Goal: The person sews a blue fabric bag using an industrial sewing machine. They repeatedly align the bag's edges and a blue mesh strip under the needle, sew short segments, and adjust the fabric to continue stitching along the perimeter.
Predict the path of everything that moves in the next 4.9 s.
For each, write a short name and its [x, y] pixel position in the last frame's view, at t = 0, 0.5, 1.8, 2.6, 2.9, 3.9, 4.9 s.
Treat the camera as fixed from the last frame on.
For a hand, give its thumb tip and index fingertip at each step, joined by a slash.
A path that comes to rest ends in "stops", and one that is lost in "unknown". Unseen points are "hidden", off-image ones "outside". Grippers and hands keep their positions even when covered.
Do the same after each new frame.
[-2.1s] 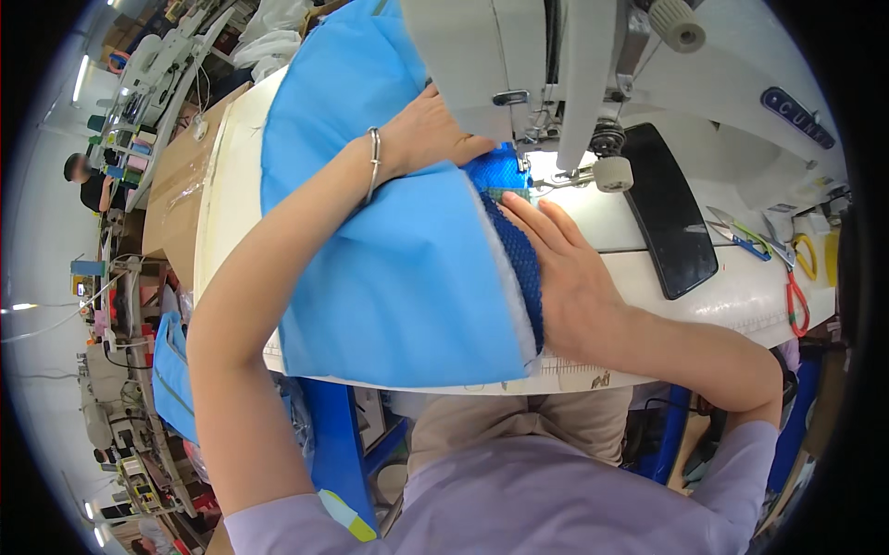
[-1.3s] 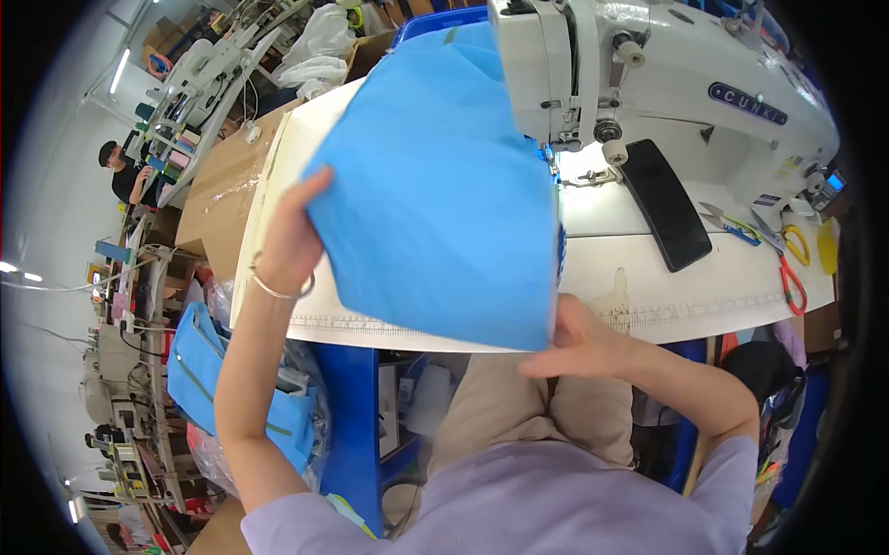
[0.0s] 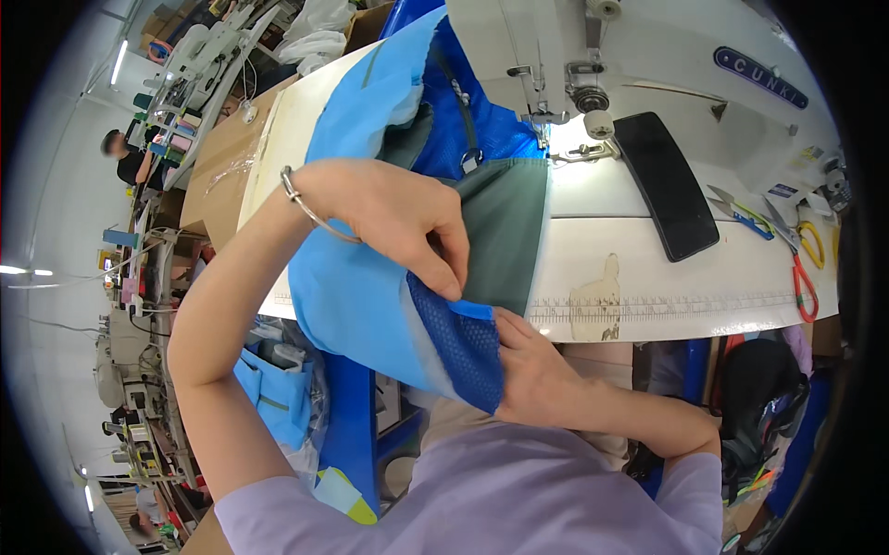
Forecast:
blue fabric bag with mesh pocket: [424, 208] [432, 194] [431, 210] [427, 201] [419, 188] [426, 193] [440, 200]
left hand: [456, 294]/[450, 287] [489, 286]/[488, 278] [497, 314]/[476, 292] [530, 206]/[542, 195] [518, 184]/[528, 176] [523, 206]/[531, 187] [515, 182]/[521, 173]
right hand: [476, 391]/[459, 367] [474, 389]/[451, 362] [523, 395]/[513, 362] [549, 249]/[560, 241] [534, 218]/[528, 202] [555, 208]/[563, 200] [523, 300]/[524, 282]

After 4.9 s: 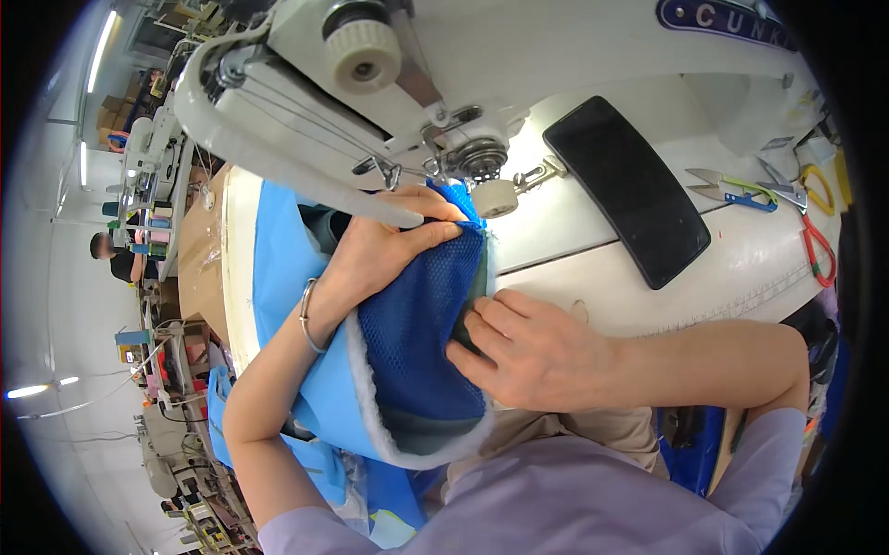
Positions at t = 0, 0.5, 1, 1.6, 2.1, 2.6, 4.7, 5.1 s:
blue fabric bag with mesh pocket: [375, 284] [371, 291] [372, 292] [368, 289] [369, 285] [374, 290] [363, 258] [360, 259]
left hand: [453, 234]/[458, 219] [445, 225]/[447, 214] [436, 247]/[466, 220] [427, 260]/[461, 231] [445, 242]/[461, 221] [450, 223]/[453, 212] [447, 237]/[463, 202] [440, 230]/[460, 184]
right hand: [489, 363]/[485, 345] [494, 382]/[483, 349] [499, 387]/[490, 357] [492, 396]/[492, 376] [491, 368]/[492, 346] [490, 365]/[493, 344] [523, 317]/[511, 305] [521, 299]/[505, 290]

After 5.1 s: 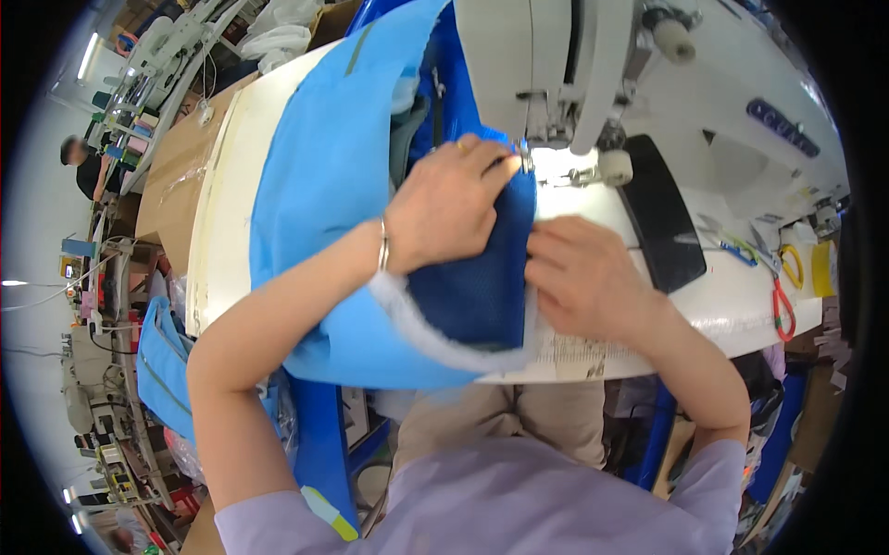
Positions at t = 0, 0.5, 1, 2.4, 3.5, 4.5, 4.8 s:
blue fabric bag with mesh pocket: [393, 201] [386, 226] [379, 267] [384, 268] [410, 278] [405, 283] [411, 279]
left hand: [479, 198]/[513, 163] [284, 205]/[282, 203] [264, 223]/[294, 219] [453, 251]/[481, 205] [465, 341]/[482, 339] [474, 361]/[472, 343] [451, 359]/[439, 344]
right hand: [543, 280]/[534, 268] [441, 411]/[473, 367] [451, 470]/[449, 408] [477, 393]/[478, 355] [435, 466]/[472, 458] [533, 355]/[526, 319] [509, 353]/[499, 324]

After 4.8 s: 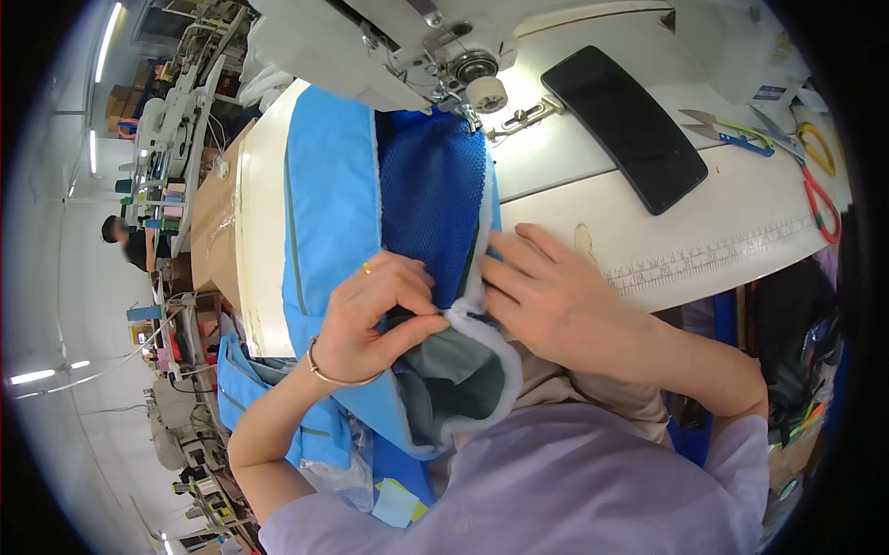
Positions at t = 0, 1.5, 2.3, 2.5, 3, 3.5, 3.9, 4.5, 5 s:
blue fabric bag with mesh pocket: [389, 264] [390, 258] [387, 252] [383, 249] [386, 244] [388, 242] [383, 237] [385, 230] [384, 215]
left hand: [442, 329]/[424, 316] [455, 229]/[442, 231] [453, 217]/[443, 235] [453, 218]/[444, 234] [448, 224]/[443, 228] [466, 240]/[471, 219] [472, 249]/[495, 206] [476, 223]/[497, 183] [465, 190]/[488, 157]
right hand: [509, 313]/[490, 286] [530, 232]/[515, 208] [522, 295]/[516, 274] [516, 239]/[502, 217] [516, 250]/[517, 241] [535, 271]/[514, 249] [532, 267]/[514, 247] [537, 241]/[517, 224] [531, 255]/[512, 231]

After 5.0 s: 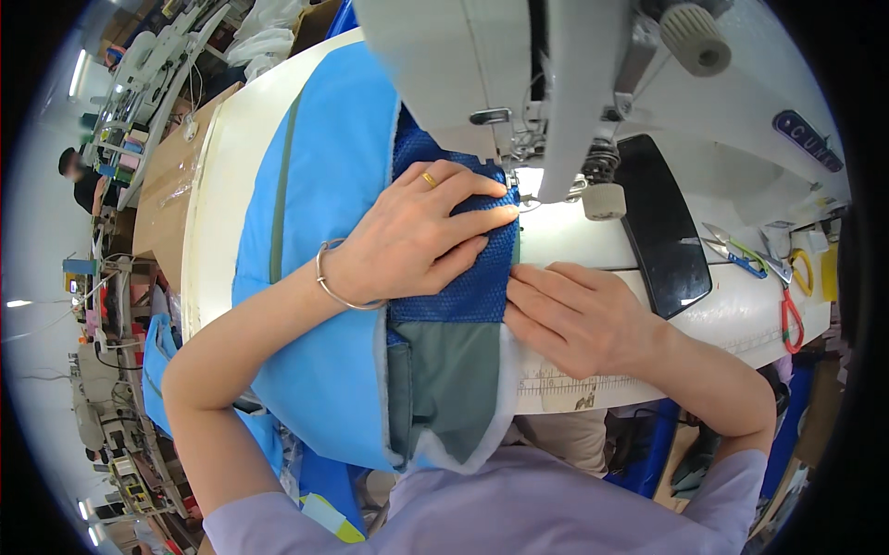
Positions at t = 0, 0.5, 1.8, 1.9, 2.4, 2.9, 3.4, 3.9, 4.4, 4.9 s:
blue fabric bag with mesh pocket: [378, 250] [385, 271] [373, 262] [370, 258] [373, 236] [369, 269] [359, 281] [356, 299] [368, 324] [386, 306]
left hand: [473, 242]/[510, 216] [453, 289]/[508, 256] [464, 303]/[508, 272] [461, 288]/[506, 258] [455, 211]/[505, 197] [448, 421]/[416, 407] [424, 440]/[429, 401] [417, 481]/[411, 482] [412, 487]/[392, 497] [453, 498]/[434, 487]
right hand: [529, 328]/[518, 303] [517, 339]/[511, 312] [534, 321]/[530, 309] [535, 310]/[529, 295] [536, 259]/[527, 229] [521, 290]/[527, 281] [501, 320]/[496, 298] [485, 344]/[484, 336] [473, 363]/[447, 353] [476, 419]/[475, 414]

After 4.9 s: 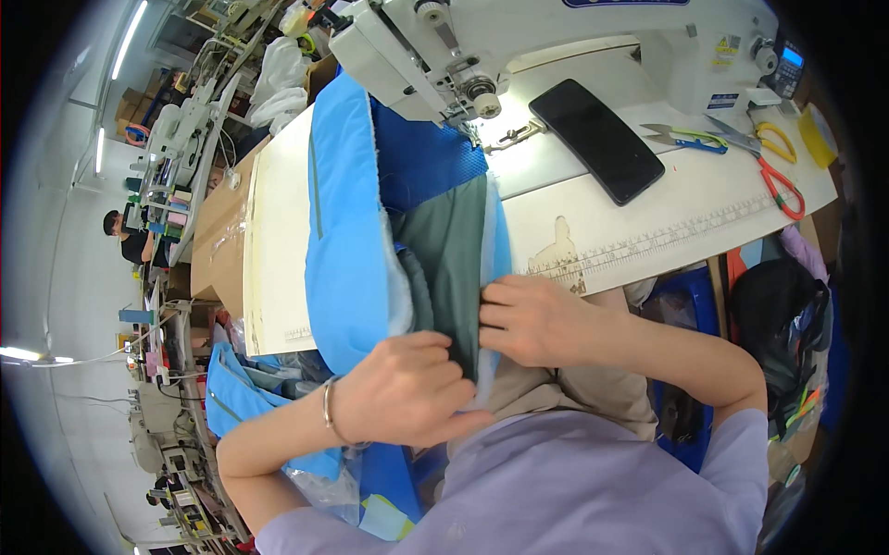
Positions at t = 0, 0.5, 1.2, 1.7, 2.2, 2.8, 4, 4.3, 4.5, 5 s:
blue fabric bag with mesh pocket: [400, 243] [403, 241] [406, 240] [399, 240] [395, 230] [394, 229] [390, 219] [389, 214] stops
left hand: [478, 408]/[458, 395] [459, 187]/[486, 177] [436, 221]/[472, 191] [466, 229]/[491, 194] [447, 215]/[465, 177] [462, 219]/[482, 186] [466, 209]/[489, 174] [462, 196]/[486, 160] [462, 194]/[482, 159] [463, 189]/[482, 158]
right hand: [496, 342]/[495, 338] [499, 352]/[495, 348] [506, 352]/[502, 337] [516, 354]/[505, 339] [528, 205]/[507, 181] [519, 243]/[500, 219] [523, 253]/[505, 226] [522, 247]/[506, 218] stops

